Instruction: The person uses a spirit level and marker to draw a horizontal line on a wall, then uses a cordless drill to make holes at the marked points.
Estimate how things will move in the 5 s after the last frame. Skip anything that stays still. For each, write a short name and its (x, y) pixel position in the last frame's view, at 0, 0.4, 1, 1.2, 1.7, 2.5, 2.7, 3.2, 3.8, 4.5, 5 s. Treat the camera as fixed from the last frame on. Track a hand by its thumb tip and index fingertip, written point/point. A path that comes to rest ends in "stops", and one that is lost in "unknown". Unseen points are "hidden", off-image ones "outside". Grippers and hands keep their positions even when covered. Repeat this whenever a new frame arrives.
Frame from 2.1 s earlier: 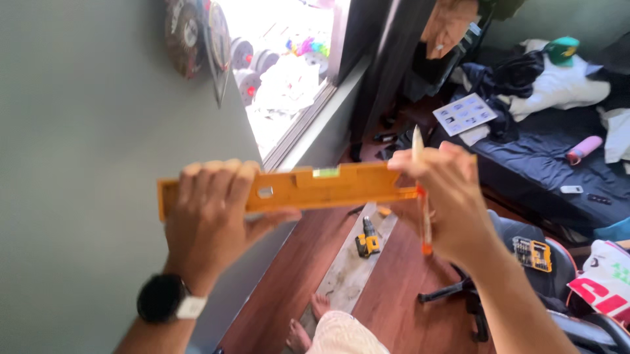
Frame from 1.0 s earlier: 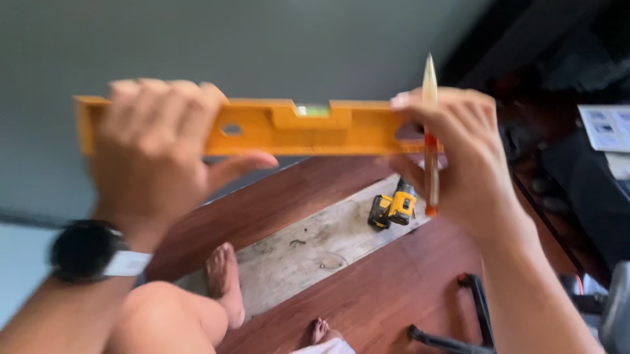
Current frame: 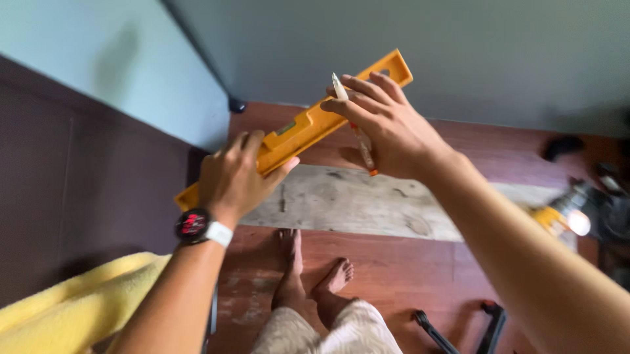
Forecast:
yellow spirit level: (293, 136) (259, 188) (265, 202) (267, 203) (268, 204) (255, 167) stops
white and orange pen: (354, 125) (287, 181) (276, 194) (281, 200) (283, 160) stops
yellow and black cordless drill: (561, 214) (561, 214) (561, 214) (561, 214) (561, 214) (533, 196) (532, 194) (542, 192) outside outside outside
short screwdriver bit: hidden hidden hidden hidden hidden hidden hidden hidden (529, 158) (575, 139) (623, 160)
left hand: (297, 163)/(262, 134) (271, 197)/(248, 196) (273, 212)/(254, 210) (274, 215)/(255, 215) (276, 215)/(254, 211) (387, 189)/(382, 162) (397, 190)/(395, 164) (427, 181)/(425, 155) (486, 201)/(472, 152) outside outside/(627, 204)
right hand: (342, 153)/(330, 104) (301, 186)/(295, 158) (279, 209)/(276, 187) (280, 202)/(278, 191) (288, 202)/(291, 185) (499, 209)/(531, 214) (497, 198)/(518, 199) (505, 195)/(521, 194) (505, 241)/(503, 233) (504, 253)/(506, 237) (547, 270)/(587, 248)

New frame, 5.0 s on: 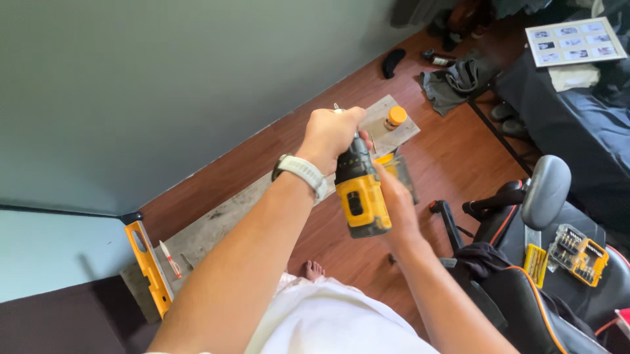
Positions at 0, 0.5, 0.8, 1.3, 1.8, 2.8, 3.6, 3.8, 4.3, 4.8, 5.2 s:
yellow and black cordless drill: (360, 192) (337, 191) (333, 194) (351, 177) (364, 168) (375, 162) (372, 162) (369, 171) (387, 161) (392, 167) (377, 175)
short screwdriver bit: (337, 107) (342, 111) (345, 113) (350, 117) (353, 110) (358, 95) hidden hidden hidden hidden hidden
left hand: (363, 111)/(362, 127) (362, 123)/(360, 138) (359, 144)/(353, 153) (369, 114)/(367, 129) (368, 96)/(370, 116) (383, 98)/(375, 109) (368, 86)/(372, 107) (362, 94)/(352, 112) (355, 89)/(369, 96) (387, 94)/(384, 114) (368, 104)/(362, 126)
right hand: (361, 196)/(365, 168) (345, 206)/(358, 178) (342, 212)/(353, 181) (339, 198)/(362, 170) (351, 187)/(370, 160) (362, 178)/(378, 147) (366, 176)/(379, 146) (371, 173)/(375, 147) (368, 167)/(377, 145) (371, 178)/(383, 154) (370, 178)/(375, 154)

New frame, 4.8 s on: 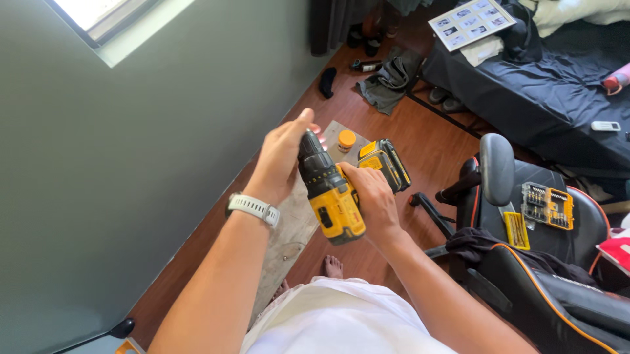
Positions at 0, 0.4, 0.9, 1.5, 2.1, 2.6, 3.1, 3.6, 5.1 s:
yellow and black cordless drill: (331, 197) (328, 207) (331, 218) (328, 221) (324, 223) (322, 219) (321, 228) (344, 215) (356, 197)
short screwdriver bit: hidden hidden hidden (282, 150) (282, 152) (299, 155) (311, 157) (322, 158) hidden
left hand: (312, 108)/(322, 127) (305, 122)/(310, 145) (299, 128)/(309, 151) (288, 138)/(299, 153) (289, 144)/(299, 154) (270, 138)/(298, 145) (278, 149)/(297, 156) (318, 150)/(325, 151) (321, 169)/(332, 179)
right hand: (340, 196)/(340, 168) (340, 196)/(334, 170) (342, 205)/(335, 179) (338, 210)/(329, 181) (335, 210)/(329, 182) (334, 208)/(329, 181) (335, 215)/(328, 188) (356, 206)/(353, 182) (367, 194)/(365, 176)

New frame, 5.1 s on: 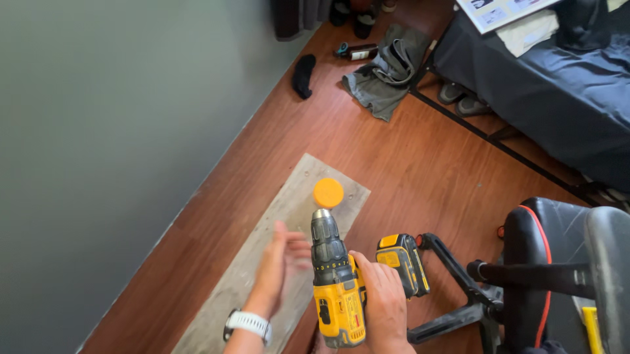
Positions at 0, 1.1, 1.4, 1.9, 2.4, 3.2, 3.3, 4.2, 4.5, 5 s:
yellow and black cordless drill: (337, 291) outside outside outside outside hidden hidden hidden hidden hidden
long drill bit: hidden (332, 217) (315, 212) (210, 337) outside hidden hidden hidden hidden hidden
left hand: (283, 227)/(303, 237) (275, 314)/(274, 314) (268, 317)/(268, 313) outside outside unknown
right hand: (357, 284)/(356, 253) (343, 229)/(348, 225) (319, 232)/(322, 233) outside outside unknown

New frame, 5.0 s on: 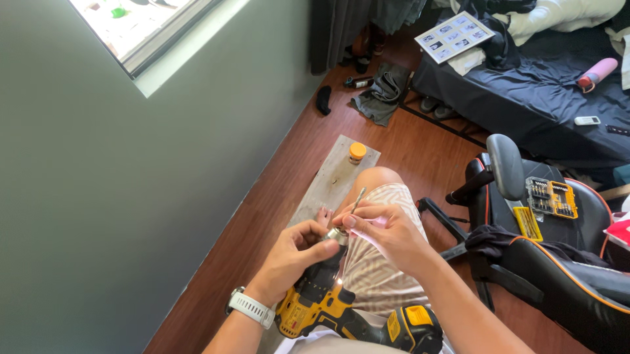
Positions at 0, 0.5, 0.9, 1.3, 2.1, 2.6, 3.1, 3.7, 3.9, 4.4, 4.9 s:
yellow and black cordless drill: (311, 300) (311, 299) (310, 300) (310, 298) (311, 297) (308, 297) (308, 296) (309, 295) (308, 295) (299, 295) (292, 202)
long drill bit: (354, 207) (353, 210) (351, 211) (350, 209) (350, 208) (346, 207) (348, 207) (349, 206) (349, 206) (325, 199) (247, 88)
left hand: (334, 244)/(336, 241) (342, 252)/(342, 236) (328, 235)/(341, 247) (333, 242)/(335, 240) (330, 240)/(331, 243) (329, 237)/(345, 249) (327, 233)/(339, 247) (331, 235)/(341, 241) (336, 235)/(345, 245) (335, 245)/(328, 249) (292, 133)/(287, 144)
right hand: (346, 221)/(334, 226) (344, 227)/(331, 226) (344, 227)/(336, 230) (342, 223)/(337, 226) (342, 226)/(339, 228) (339, 227)/(334, 226) (341, 224)/(336, 225) (342, 223)/(336, 226) (341, 223)/(336, 225) (337, 283)/(337, 219) (327, 204)/(313, 155)

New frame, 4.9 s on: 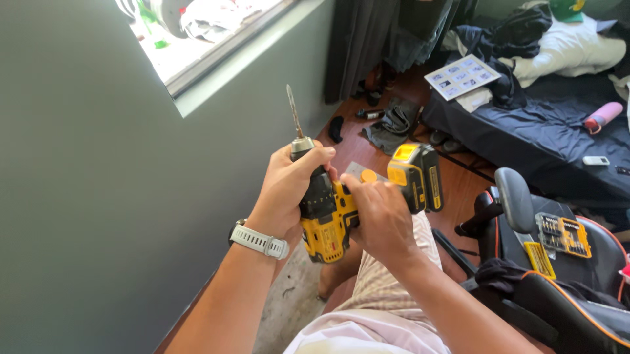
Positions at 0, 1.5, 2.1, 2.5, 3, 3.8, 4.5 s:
yellow and black cordless drill: (323, 212) (346, 223) (353, 218) (352, 216) (354, 182) (362, 90) outside
long drill bit: (294, 111) (286, 165) (267, 180) (264, 178) (258, 146) (267, 90) outside
left hand: (330, 151)/(324, 160) (296, 166)/(320, 181) (298, 197)/(337, 210) (302, 201)/(338, 211) (306, 191)/(326, 186) (327, 73)/(339, 66) outside
right hand: (351, 219)/(344, 173) (324, 244)/(330, 236) (328, 249)/(325, 244) (332, 252)/(324, 247) (333, 218)/(331, 218) (349, 123)/(335, 131) outside

